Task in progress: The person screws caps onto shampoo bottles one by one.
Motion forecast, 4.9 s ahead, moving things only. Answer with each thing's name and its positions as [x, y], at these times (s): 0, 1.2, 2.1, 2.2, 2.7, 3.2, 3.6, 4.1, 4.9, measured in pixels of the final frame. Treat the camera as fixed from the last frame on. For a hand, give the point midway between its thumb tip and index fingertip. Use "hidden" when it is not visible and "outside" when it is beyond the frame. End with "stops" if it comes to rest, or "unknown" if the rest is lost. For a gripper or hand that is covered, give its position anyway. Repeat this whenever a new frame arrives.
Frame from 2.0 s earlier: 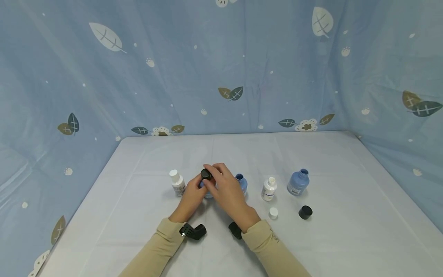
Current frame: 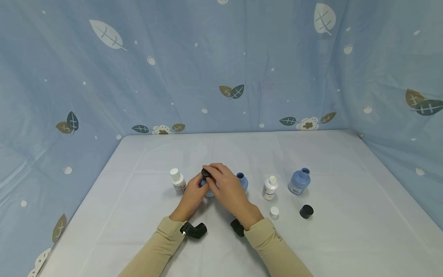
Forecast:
left hand: [211, 178] [211, 180] [211, 179] [211, 178] [209, 169] [208, 163] [224, 168] [239, 172] [244, 181]
right hand: [203, 174] [202, 175] [203, 175] [203, 175] [207, 166] [239, 152] [235, 183] [236, 208] [235, 212]

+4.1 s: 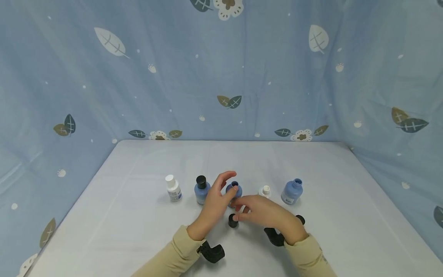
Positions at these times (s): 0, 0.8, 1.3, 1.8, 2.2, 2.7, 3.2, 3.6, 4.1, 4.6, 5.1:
black bottle cap: [233, 221] [232, 219] [238, 211] [240, 188] [237, 181] [234, 183] [233, 185] stops
left hand: [235, 180] [239, 189] stops
right hand: [231, 215] [229, 220] [234, 212] [237, 188] [234, 180] [233, 182] [232, 184] stops

